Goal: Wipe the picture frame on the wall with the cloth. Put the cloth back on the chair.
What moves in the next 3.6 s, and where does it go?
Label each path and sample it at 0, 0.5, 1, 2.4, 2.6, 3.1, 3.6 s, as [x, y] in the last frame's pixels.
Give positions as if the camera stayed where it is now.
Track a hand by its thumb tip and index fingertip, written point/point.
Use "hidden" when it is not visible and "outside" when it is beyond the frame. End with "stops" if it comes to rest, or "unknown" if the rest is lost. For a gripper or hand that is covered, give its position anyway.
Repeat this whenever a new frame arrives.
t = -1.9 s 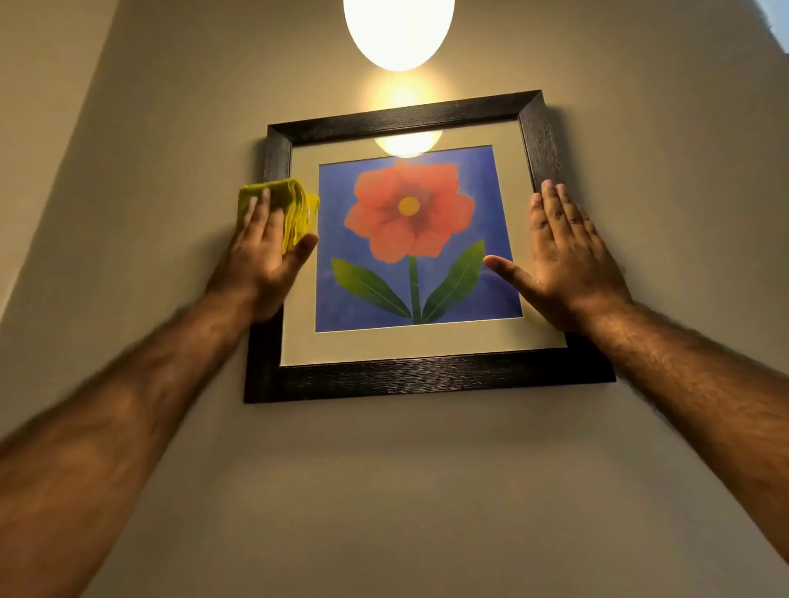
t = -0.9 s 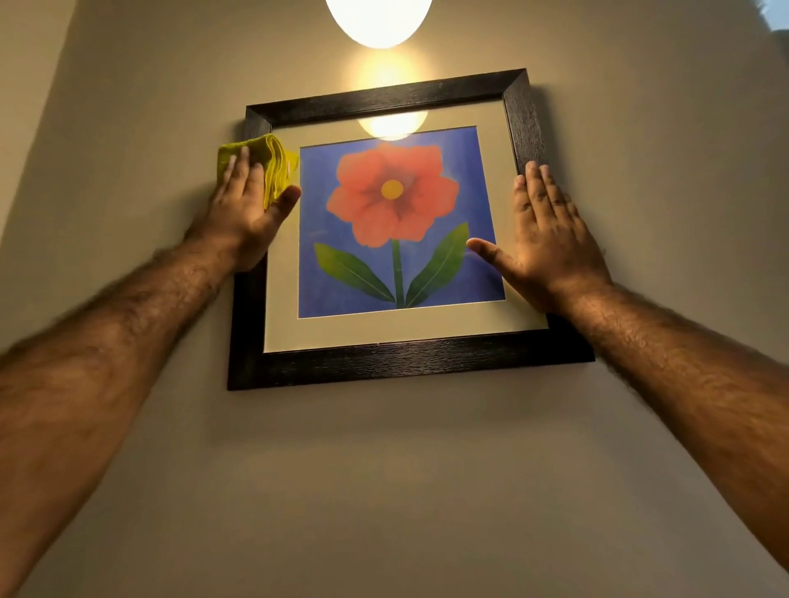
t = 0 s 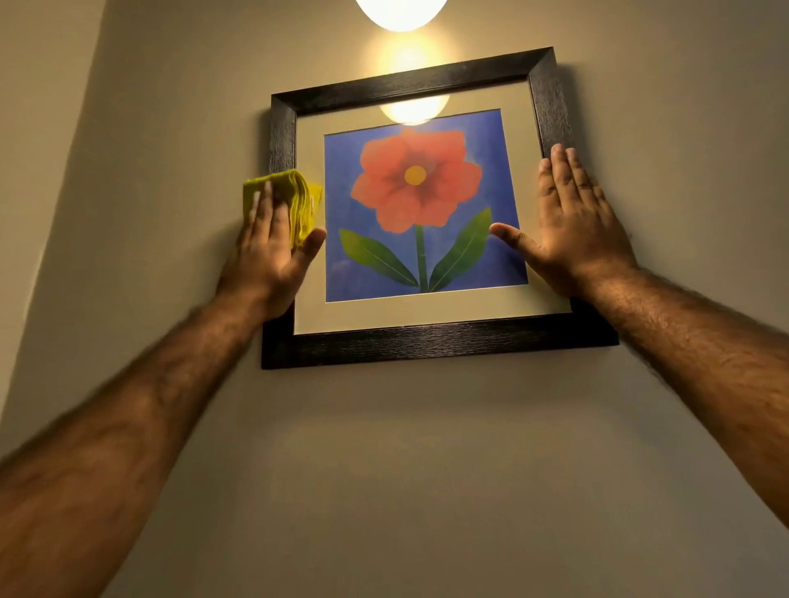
folded yellow cloth: [284, 208] [281, 250] [277, 257] outside outside hidden hidden
left hand: [317, 227]/[278, 192] [303, 270]/[283, 241] [267, 242]/[244, 228] outside outside unknown
right hand: [497, 223]/[554, 157] [497, 223]/[555, 157] [498, 222]/[554, 158] outside outside unknown

